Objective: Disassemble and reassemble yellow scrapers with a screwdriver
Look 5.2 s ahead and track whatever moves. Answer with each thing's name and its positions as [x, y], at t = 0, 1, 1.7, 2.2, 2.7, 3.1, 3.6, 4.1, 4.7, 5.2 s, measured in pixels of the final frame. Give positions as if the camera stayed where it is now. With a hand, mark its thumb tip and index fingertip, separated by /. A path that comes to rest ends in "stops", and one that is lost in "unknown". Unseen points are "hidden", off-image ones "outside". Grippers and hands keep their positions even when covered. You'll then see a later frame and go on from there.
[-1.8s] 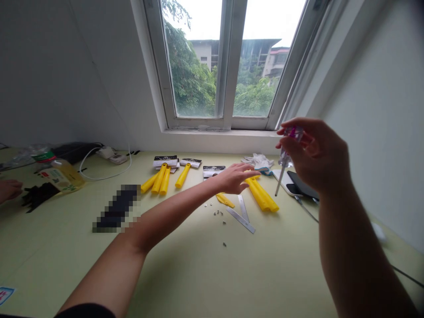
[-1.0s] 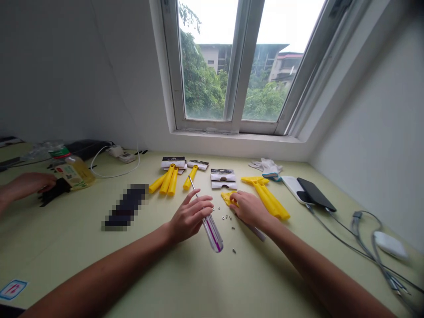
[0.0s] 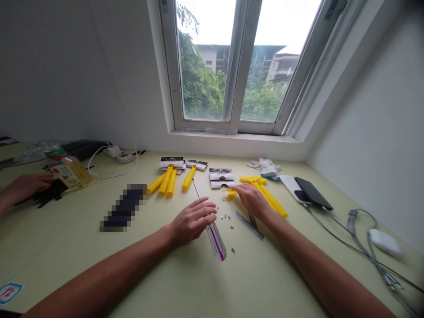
small metal screw: [233, 250] [233, 250] [233, 250] [233, 250] [233, 250] [233, 250] [233, 250] [233, 250] [232, 227] [231, 223]
right hand: [238, 192]/[230, 191] [237, 187]/[236, 184] [234, 191]/[235, 190] [229, 204]/[226, 203] [229, 217]/[227, 220] [234, 220]/[231, 223] [243, 220]/[240, 215] [239, 225]/[240, 219] [233, 229]/[236, 225] [234, 232]/[228, 227]

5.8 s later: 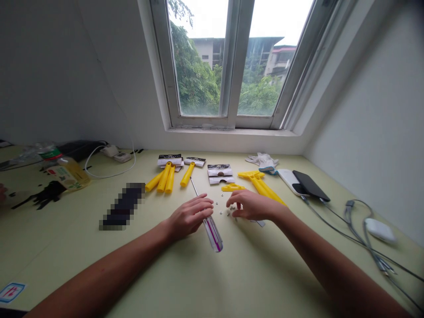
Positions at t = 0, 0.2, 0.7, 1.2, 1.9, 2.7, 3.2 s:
right hand: [233, 217]/[227, 210] [239, 226]/[225, 213] [230, 223]/[226, 213] [233, 210]/[233, 214] [219, 205]/[216, 206] [217, 199]/[213, 200] [214, 202]/[212, 202]

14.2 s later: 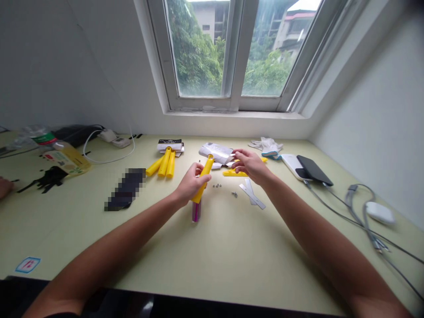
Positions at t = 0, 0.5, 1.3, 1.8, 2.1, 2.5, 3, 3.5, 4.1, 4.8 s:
yellow scraper with blade: [205, 172] [219, 170] [218, 182] [222, 188] [224, 187] [224, 182] [225, 166] [245, 158] [247, 163] [246, 168]
black and white cardboard sleeve: [216, 153] [233, 148] [223, 161] [223, 167] [223, 166] [224, 165] [234, 184] [245, 188] [251, 200] [251, 208]
left hand: [212, 174]/[204, 171] [231, 175]/[220, 167] [216, 159]/[216, 159] [219, 165]/[212, 145] [217, 162]/[209, 159] [215, 164]/[203, 163] [226, 173]/[221, 153] [237, 192]/[237, 186] [248, 210]/[254, 193] [247, 224]/[257, 194]
right hand: [233, 154]/[230, 153] [236, 158]/[234, 155] [230, 153]/[237, 160] [228, 159]/[233, 164] [228, 158]/[235, 165] [231, 156]/[238, 163] [235, 149]/[238, 158] [256, 133]/[259, 144] [261, 135]/[263, 144] [265, 137]/[266, 148]

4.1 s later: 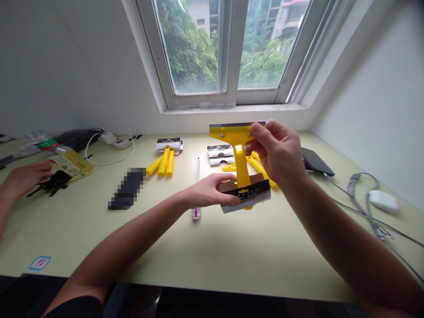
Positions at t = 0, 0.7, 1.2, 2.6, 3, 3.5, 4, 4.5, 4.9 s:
yellow scraper with blade: [240, 157] [237, 162] [253, 143] [310, 106] [301, 110] [293, 115] [233, 161] [180, 161] [184, 171]
black and white cardboard sleeve: [245, 194] [244, 202] [241, 177] [217, 135] [222, 150] [224, 149] [216, 141] stops
left hand: [243, 204]/[250, 188] [242, 217]/[253, 189] [235, 197]/[238, 173] [217, 146]/[210, 129] [221, 154]/[218, 151] [220, 158]/[218, 154] [221, 142]/[227, 144] [183, 156]/[187, 156] [185, 168]/[190, 168]
right hand: [251, 128]/[256, 138] [254, 130]/[257, 142] [277, 111]/[278, 126] [376, 74]/[375, 92] [357, 80]/[359, 94] [342, 85]/[347, 98] [247, 127]/[253, 139] [219, 172]/[216, 171] [228, 182]/[225, 183]

